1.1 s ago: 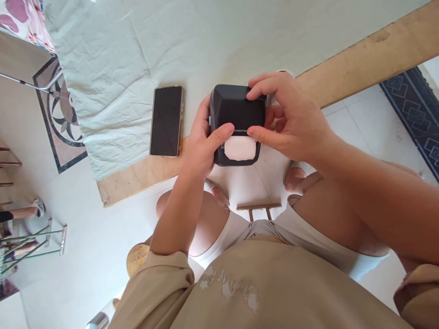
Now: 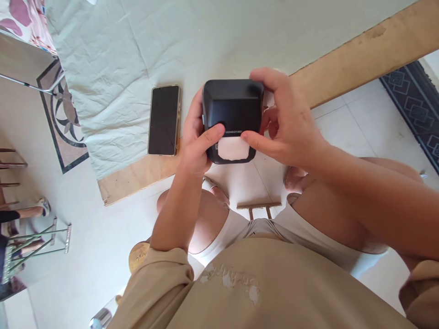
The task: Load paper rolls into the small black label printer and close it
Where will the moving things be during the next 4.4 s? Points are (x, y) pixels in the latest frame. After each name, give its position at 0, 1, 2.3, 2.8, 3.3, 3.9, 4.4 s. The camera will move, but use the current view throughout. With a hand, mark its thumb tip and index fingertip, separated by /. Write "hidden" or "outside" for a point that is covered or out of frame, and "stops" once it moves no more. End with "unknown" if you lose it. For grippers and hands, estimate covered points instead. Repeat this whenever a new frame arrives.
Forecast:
small black label printer: (233, 117) (232, 115) (241, 100) (233, 99) stops
thick white paper roll with small core: (233, 148) (229, 148) (240, 121) (292, 73) (343, 26) (322, 33) (322, 33)
thin white paper roll with wide black core: (275, 75) (275, 75) (275, 75) (275, 75) (275, 75) (275, 75) (322, 25)
left hand: (218, 136)/(218, 92) (189, 106)/(203, 76) (218, 101)/(234, 96) (206, 98)/(226, 101) (208, 95)/(225, 102) (209, 97)/(225, 102) (212, 98)/(226, 101)
right hand: (240, 138)/(241, 82) (234, 140)/(244, 66) (254, 115)/(250, 111) unknown

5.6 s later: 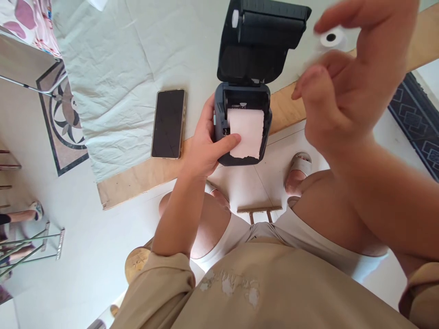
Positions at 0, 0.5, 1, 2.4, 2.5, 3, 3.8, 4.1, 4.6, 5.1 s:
small black label printer: (245, 101) (243, 119) (241, 119) (239, 117) (245, 107) (246, 98) (246, 104) (245, 101) stops
thin white paper roll with wide black core: (246, 126) (251, 150) (248, 147) (241, 144) (248, 123) (244, 120) (322, 66) (287, 87) (281, 91) (281, 91)
left hand: (241, 137)/(227, 98) (245, 139)/(230, 100) (238, 116)/(232, 101) (208, 100)/(227, 103) (217, 102)/(234, 102) (233, 109)/(235, 105) (225, 111)/(234, 103) (225, 113)/(234, 102) stops
right hand: (299, 78)/(297, 42) (255, 115)/(253, 81) (244, 125)/(245, 88) (250, 131)/(248, 80) (266, 100)/(268, 80) (248, 113)/(244, 115) (288, 88)/(306, 78) (277, 104)/(285, 84) (314, 67)/(331, 15) (302, 79)/(320, 34)

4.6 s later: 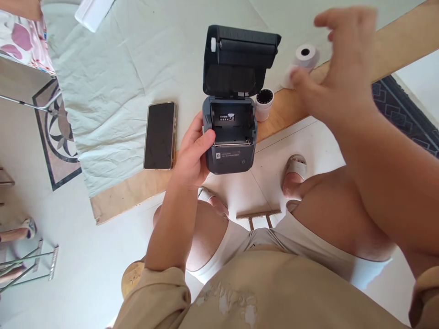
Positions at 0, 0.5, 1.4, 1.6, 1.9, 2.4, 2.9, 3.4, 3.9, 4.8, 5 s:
small black label printer: (232, 111) (232, 113) (229, 131) (230, 132) (228, 115) (231, 114) (232, 118) (231, 133) (230, 132) (230, 130) (226, 130)
thick white paper roll with small core: (303, 61) (302, 65) (237, 120) (230, 122) (224, 134) (231, 137) (232, 138) (233, 165) (234, 162) (233, 158) (225, 159)
left hand: (211, 129)/(221, 113) (211, 129)/(220, 115) (211, 126)/(219, 113) (209, 124)/(218, 116) (211, 130)/(219, 116) (230, 149)/(215, 104) (230, 151)/(214, 106) (225, 137)/(224, 117) (228, 128)/(227, 118) (197, 115)/(217, 119) (201, 120)/(209, 128)
right hand: (295, 79)/(305, 34) (286, 90)/(298, 50) (247, 127)/(248, 117) (248, 122)/(243, 126) (245, 128)/(241, 141) (264, 116)/(249, 90) (271, 92)/(266, 47) (245, 141)/(236, 123) (245, 140)/(234, 121) (247, 140)/(233, 110) (242, 151)/(232, 111)

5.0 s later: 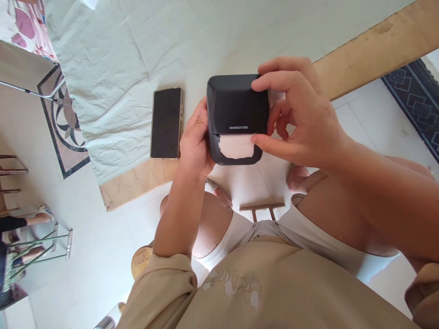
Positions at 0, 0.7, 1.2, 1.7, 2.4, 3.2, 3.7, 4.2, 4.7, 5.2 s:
small black label printer: (237, 115) (248, 97) (251, 102) (242, 102) (242, 97) (234, 94) (242, 106) (239, 93) (245, 96) (243, 115)
thick white paper roll with small core: (236, 146) (247, 120) (251, 128) (364, 31) (323, 55) stops
thin white paper roll with wide black core: (280, 88) (280, 88) (280, 88) (280, 88) (280, 88) (302, 71) (247, 100) (239, 121) (245, 123) (247, 146)
left hand: (210, 104)/(218, 113) (224, 103)/(235, 103) (234, 108)/(246, 99) (221, 101)/(234, 100) (216, 104)/(233, 96) (208, 103)/(225, 99) (222, 105)/(228, 92) (237, 125)/(228, 98) (243, 134)/(224, 94) (237, 126)/(228, 98)
right hand: (254, 139)/(246, 93) (299, 60)/(303, 73) (255, 134)/(253, 115) (339, 31)/(338, 13) (335, 52)/outside (290, 78)/(296, 38) (261, 107)/(247, 103) (243, 143)/(247, 146) (310, 66)/outside (253, 125)/(247, 80)

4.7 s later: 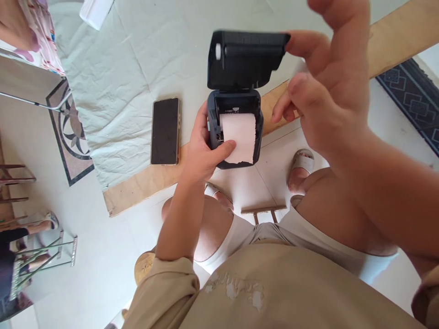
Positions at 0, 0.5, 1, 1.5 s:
small black label printer: (236, 106) (236, 122) (235, 122) (239, 118)
thin white paper roll with wide black core: (239, 130) (242, 152) (240, 151) (246, 150)
left hand: (236, 141)/(218, 103) (229, 134)/(222, 107) (229, 128)/(226, 110) (223, 147)/(206, 97)
right hand: (291, 80)/(293, 2) (247, 131)/(239, 90) (243, 132)/(239, 93) (236, 129)/(241, 92)

